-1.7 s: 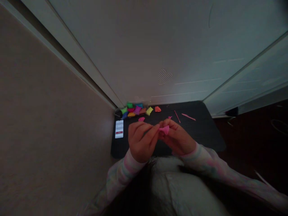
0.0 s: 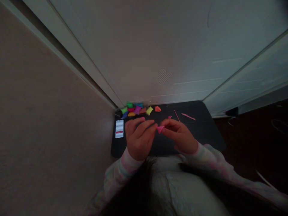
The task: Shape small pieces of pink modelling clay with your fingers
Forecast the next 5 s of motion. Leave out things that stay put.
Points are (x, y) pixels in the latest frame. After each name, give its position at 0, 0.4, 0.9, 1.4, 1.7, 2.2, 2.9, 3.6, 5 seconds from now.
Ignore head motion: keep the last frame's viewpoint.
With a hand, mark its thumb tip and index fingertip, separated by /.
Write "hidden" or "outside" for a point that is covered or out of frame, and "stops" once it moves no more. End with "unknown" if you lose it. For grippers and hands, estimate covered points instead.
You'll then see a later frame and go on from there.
pink clay piece with a tapered stem: (160, 129) (160, 129) (161, 128) (161, 128) (162, 128) (163, 132) stops
left hand: (154, 128)/(157, 126) (155, 128)/(159, 127) (154, 128)/(156, 126) (154, 127)/(155, 125) (155, 127)/(155, 125) (156, 132)/(158, 129) (158, 134)/(158, 134) (160, 136)/(161, 133) (158, 134)/(160, 132)

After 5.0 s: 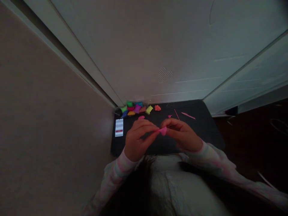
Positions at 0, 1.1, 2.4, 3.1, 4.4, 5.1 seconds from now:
pink clay piece with a tapered stem: (163, 131) (163, 132) (165, 129) (163, 130) (156, 124) (161, 132)
left hand: (159, 133)/(160, 131) (157, 134)/(159, 131) (160, 134)/(159, 128) (155, 131)/(158, 127) (153, 128)/(155, 125) (157, 131)/(159, 129)
right hand: (162, 130)/(163, 130) (163, 131)/(163, 131) (165, 129)/(165, 129) (162, 130)/(162, 129) (166, 128)/(166, 125) (162, 133)/(164, 135)

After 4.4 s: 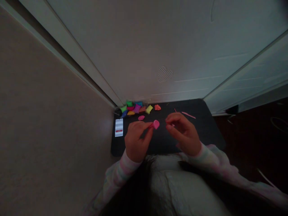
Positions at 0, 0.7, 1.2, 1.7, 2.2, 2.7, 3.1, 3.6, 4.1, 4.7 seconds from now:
pink clay piece with a tapered stem: (156, 124) (160, 132) (161, 140) (161, 134) (160, 131) (159, 131) (159, 133) (160, 138) (159, 139) (157, 139)
left hand: (153, 128)/(154, 125) (156, 131)/(158, 129) (161, 138)/(160, 139) (160, 136)/(160, 136) (159, 133)/(159, 132) (159, 132)/(158, 133) (158, 133)/(158, 132) (159, 138)/(156, 138) stops
right hand: (165, 128)/(165, 125) (162, 133)/(164, 135) (163, 137)/(164, 140) (162, 132)/(162, 136) (162, 129)/(162, 134) (161, 130)/(161, 136) (161, 134)/(161, 136) (162, 137)/(162, 140) (161, 141)/(160, 141) (162, 140)/(159, 139)

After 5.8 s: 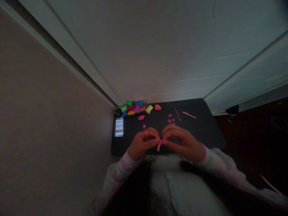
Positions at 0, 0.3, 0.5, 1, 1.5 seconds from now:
left hand: (160, 142)/(159, 142) (159, 146)/(157, 146) (159, 146)/(158, 147) (162, 149)/(160, 148) (161, 150)/(158, 148)
right hand: (162, 143)/(164, 145) (161, 148)/(161, 148) (161, 148)/(161, 149) (162, 147)/(163, 145) (163, 149)/(163, 148)

